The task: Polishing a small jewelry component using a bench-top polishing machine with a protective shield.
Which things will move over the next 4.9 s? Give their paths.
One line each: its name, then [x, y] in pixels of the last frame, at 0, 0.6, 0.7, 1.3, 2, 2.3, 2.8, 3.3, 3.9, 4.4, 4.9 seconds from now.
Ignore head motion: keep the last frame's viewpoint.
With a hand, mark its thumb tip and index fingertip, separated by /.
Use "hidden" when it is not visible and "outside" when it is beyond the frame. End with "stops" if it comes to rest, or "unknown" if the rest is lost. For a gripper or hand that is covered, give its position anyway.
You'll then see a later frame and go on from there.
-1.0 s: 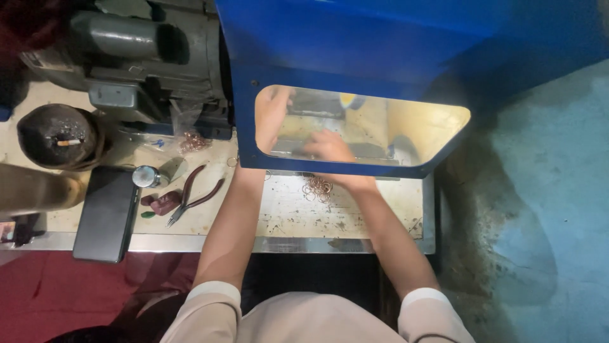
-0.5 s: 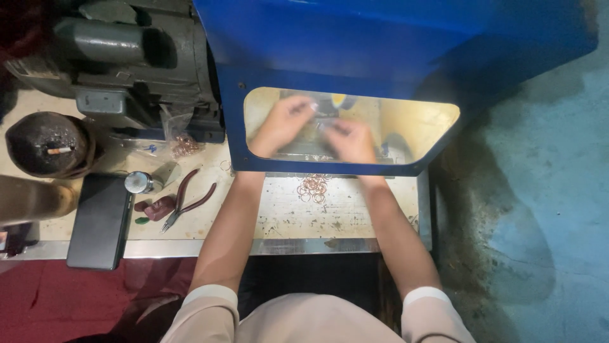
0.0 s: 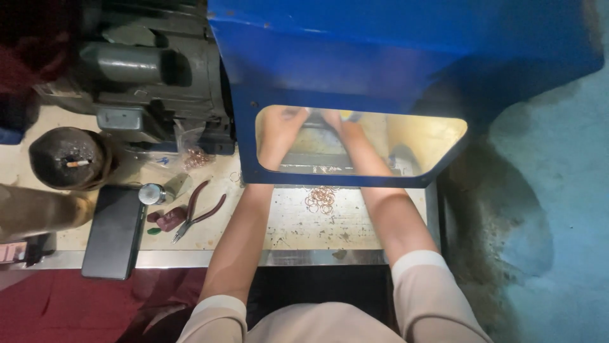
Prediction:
small silver jewelry piece: [319, 111] [316, 104] [317, 105] [320, 110] [341, 129] [340, 119] [337, 116] [339, 121] [336, 115] [341, 125] [341, 120]
dark polishing compound bar: [340, 131] [342, 124] [341, 123] [326, 156] hidden hidden hidden hidden hidden hidden hidden
left hand: [305, 109]/[302, 106] [318, 102]/[312, 98] [319, 104]/[313, 99] [320, 108]/[312, 102] [346, 128]/[345, 121] [344, 117]/[342, 111] [338, 114]/[339, 110] [344, 120]/[342, 113] [337, 113]/[339, 112] [344, 124]/[345, 120] [345, 121]/[343, 117]
right hand: [307, 92]/[328, 94] [340, 122]/[342, 120] [337, 123]/[341, 120] [313, 169]/[316, 158] [346, 130]/[352, 137] [347, 121]/[348, 130] [339, 120]/[339, 125] [344, 123]/[346, 122] [341, 120]/[342, 118] [348, 124]/[346, 124] [347, 121]/[347, 120]

